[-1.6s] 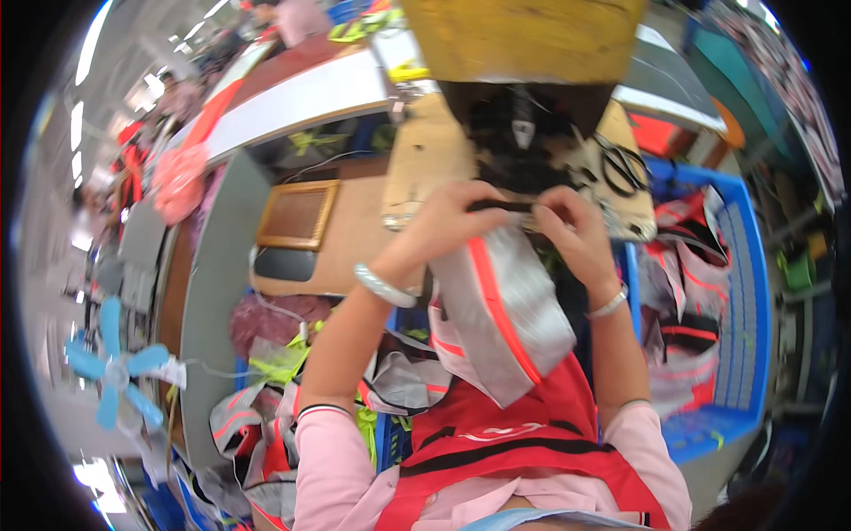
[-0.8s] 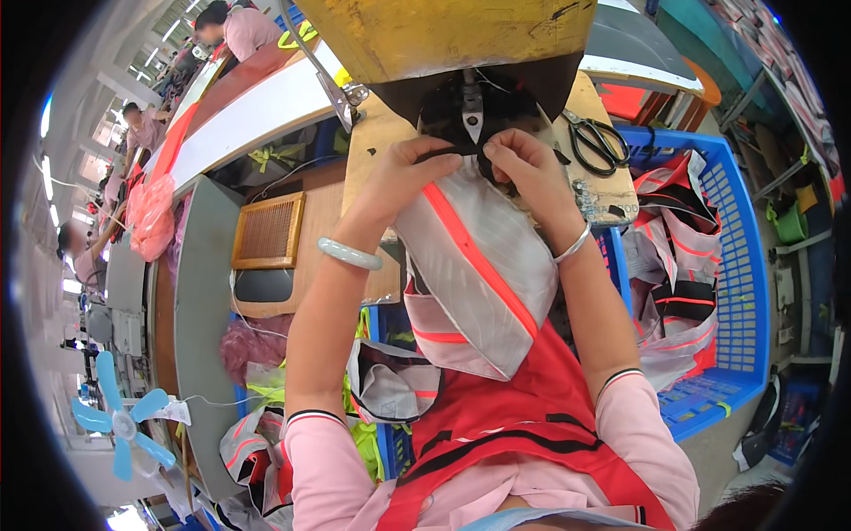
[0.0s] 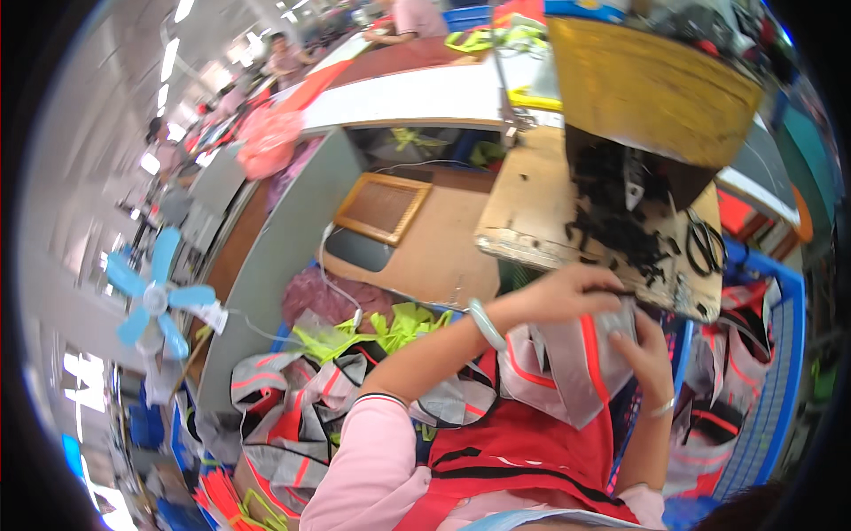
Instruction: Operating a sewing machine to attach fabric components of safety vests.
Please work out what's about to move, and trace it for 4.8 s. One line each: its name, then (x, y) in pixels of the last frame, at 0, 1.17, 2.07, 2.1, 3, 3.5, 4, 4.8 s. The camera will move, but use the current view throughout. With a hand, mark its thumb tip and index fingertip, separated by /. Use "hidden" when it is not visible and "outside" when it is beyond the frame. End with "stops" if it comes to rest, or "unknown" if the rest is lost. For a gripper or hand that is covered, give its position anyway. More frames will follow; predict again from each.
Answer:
grey and orange safety vest with black trim: (565, 358) (571, 425) (564, 329) (566, 327) (577, 295) (552, 358) (546, 371) (545, 392)
grey and orange safety vest with black panel: hidden hidden hidden hidden hidden hidden (328, 397) (361, 301)
left hand: (612, 306)/(617, 293) (593, 402)/(591, 391) (591, 257)/(589, 247) (591, 253)/(589, 242) (605, 208)/(599, 206) (622, 319)/(610, 311) (486, 381)/(488, 345) (411, 355)/(400, 346)
right hand: (613, 334)/(611, 313) (596, 414)/(614, 406) (627, 270)/(630, 259) (627, 266)/(630, 256) (634, 213)/(628, 212) (563, 374)/(558, 345) (596, 395)/(607, 393) (644, 383)/(652, 390)

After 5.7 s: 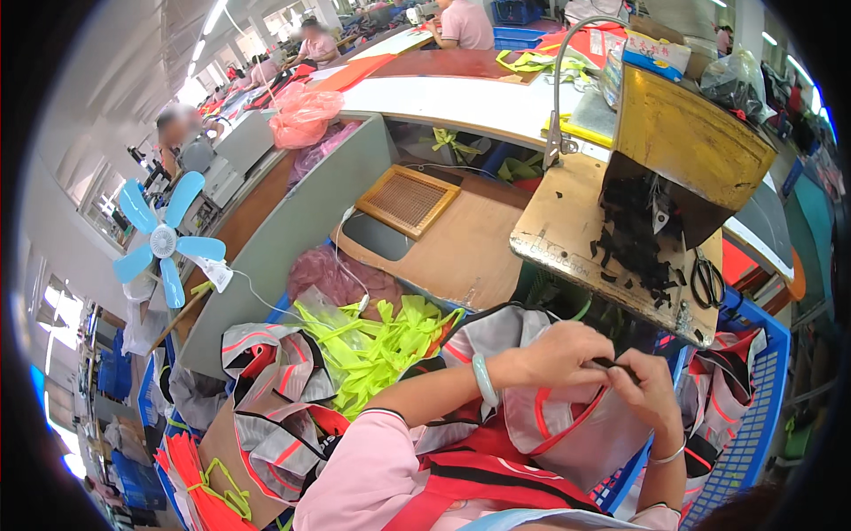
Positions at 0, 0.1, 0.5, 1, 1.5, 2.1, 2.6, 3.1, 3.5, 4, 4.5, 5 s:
grey and orange safety vest with black trim: (572, 418) (584, 414) (592, 354) (598, 335) (602, 319) (632, 383) (592, 384) (607, 346) (608, 318) (607, 305) (602, 325) (596, 401)
grey and orange safety vest with black panel: (472, 365) (477, 360) (456, 391) (456, 391) (456, 391) (456, 391) (490, 380) (486, 327) (502, 298) (507, 290) (501, 300) (507, 376)
left hand: (603, 378)/(603, 361) (615, 360)/(614, 344) (623, 279)/(619, 268) (631, 241)/(627, 237) (636, 225)/(632, 224) (640, 350)/(631, 335) (595, 336)/(597, 320) (608, 268)/(608, 262) (618, 239)/(609, 238) (615, 224)/(611, 220) (604, 233)/(604, 234) (639, 378)/(639, 376)
right hand: (614, 372)/(618, 373) (628, 364)/(630, 356) (647, 288)/(650, 281) (652, 251)/(653, 250) (656, 236)/(651, 234) (570, 363)/(572, 341) (626, 335)/(627, 329) (651, 290)/(656, 284) (651, 257)/(648, 257) (659, 241)/(654, 241) (666, 308)/(661, 300) (585, 390)/(592, 373)

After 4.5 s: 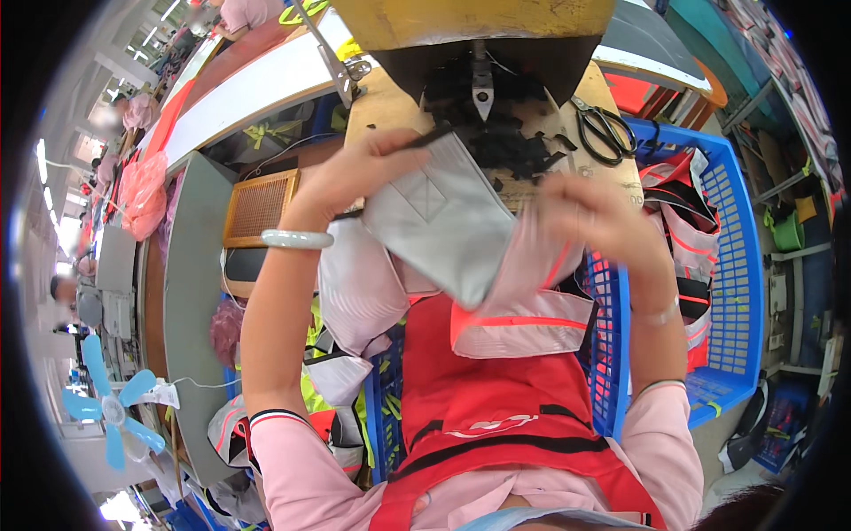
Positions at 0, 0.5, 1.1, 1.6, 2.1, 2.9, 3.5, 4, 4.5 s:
grey and orange safety vest with black trim: (485, 259) (551, 297) (545, 324) (560, 335) (542, 284) (532, 274) (545, 263) (615, 283) (677, 303)
grey and orange safety vest with black panel: (359, 292) (410, 368) (405, 377) (434, 358) (415, 272) (411, 241) (395, 241) (441, 348) (479, 374)
left hand: (424, 160)/(430, 156) (560, 304)/(564, 292) (487, 354)/(485, 341) (479, 323)/(467, 313) (452, 171)/(446, 175) (441, 135)/(440, 141) (399, 133)/(401, 137) (456, 290)/(460, 275) (515, 350)/(504, 326)
right hand: (547, 223)/(537, 210) (506, 338)/(503, 314) (520, 342)/(522, 333) (569, 305)/(571, 288) (523, 169)/(527, 168) (501, 133)/(505, 131) (549, 132)/(552, 135) unknown

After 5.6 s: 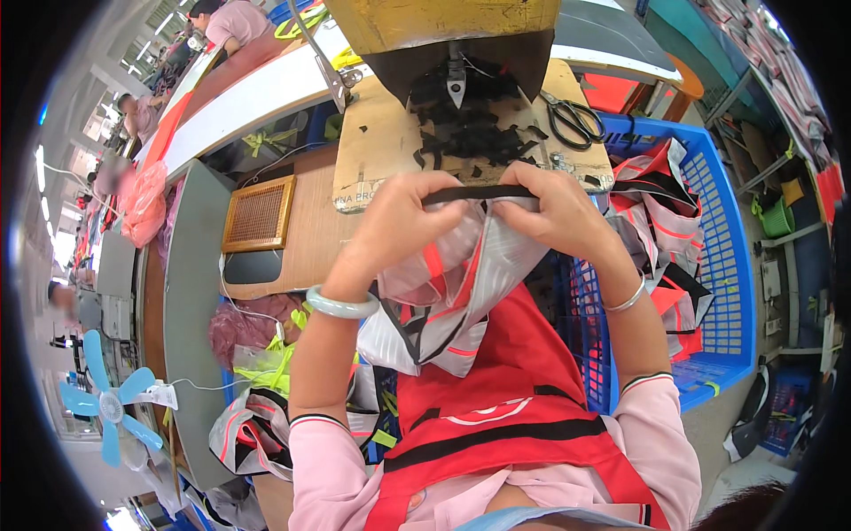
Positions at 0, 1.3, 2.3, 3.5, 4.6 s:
grey and orange safety vest with black panel: (452, 279) (451, 219) (479, 350) (451, 273) (435, 216)
left hand: (457, 209)/(456, 198) (431, 118)/(432, 114) (507, 296)/(514, 261) (452, 198)/(446, 197) (429, 117)/(427, 134)
right hand: (503, 207)/(511, 193) (472, 122)/(483, 121) (515, 279)/(528, 273) (499, 205)/(504, 195) (466, 119)/(466, 121)

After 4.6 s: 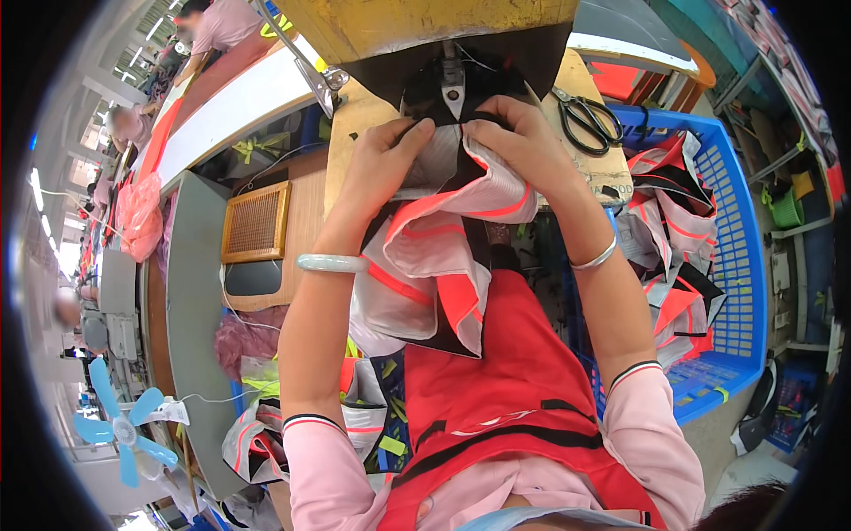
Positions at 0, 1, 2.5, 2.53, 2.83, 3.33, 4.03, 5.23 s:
grey and orange safety vest with black panel: (439, 239) (538, 358) (529, 287) (529, 288) (526, 282) (543, 271) (600, 343) (603, 378)
grey safety vest with orange stripes: (362, 405) (435, 328) (401, 214) (402, 215) (406, 213) (390, 234) (435, 323) (438, 379)
left hand: (428, 126)/(427, 143) (518, 270)/(512, 261) (417, 135)/(420, 137) (418, 134)/(420, 136) (418, 134)/(423, 137) (390, 147)/(395, 155) (544, 310)/(548, 297) (510, 358)/(513, 337)
right hand: (471, 129)/(471, 128) (505, 296)/(506, 279) (492, 129)/(507, 137) (492, 127)/(507, 136) (495, 131)/(512, 133) (545, 133)/(555, 141) (528, 384)/(515, 370) (531, 337)/(539, 330)

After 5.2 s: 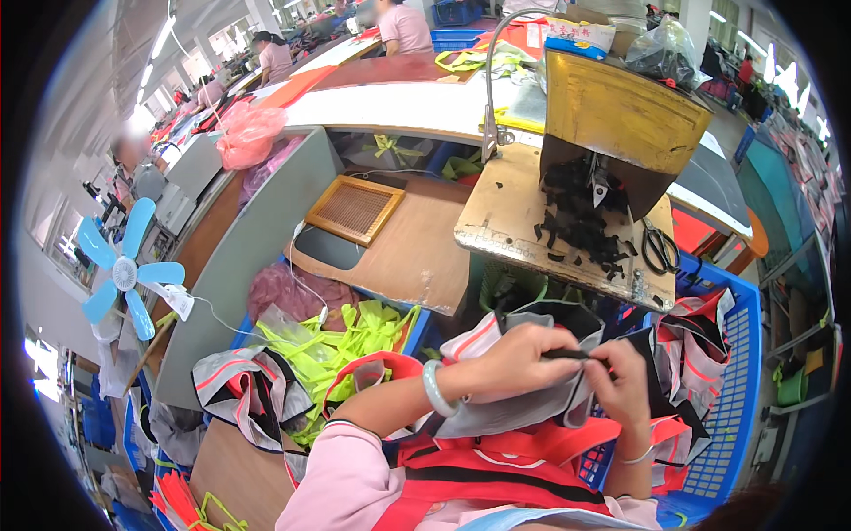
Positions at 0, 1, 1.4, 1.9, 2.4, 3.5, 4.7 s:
grey and orange safety vest with black panel: (625, 412) (600, 409) (591, 409) (646, 436) (609, 446) (676, 424) (652, 412)
grey safety vest with orange stripes: (499, 378) (484, 369) (481, 362) (514, 379) (517, 380) (538, 377) (516, 370)
left hand: (572, 369)/(575, 358) (476, 434)/(490, 420) (496, 435)/(504, 425) (573, 449)/(571, 440) (534, 451)/(541, 449) (604, 416)/(629, 401) (606, 395)/(604, 384)
right hand: (585, 366)/(593, 362) (519, 452)/(510, 413) (575, 411)/(580, 404) (683, 479)/(693, 459) (598, 433)/(599, 396) (723, 433)/(728, 418) (655, 423)/(670, 406)

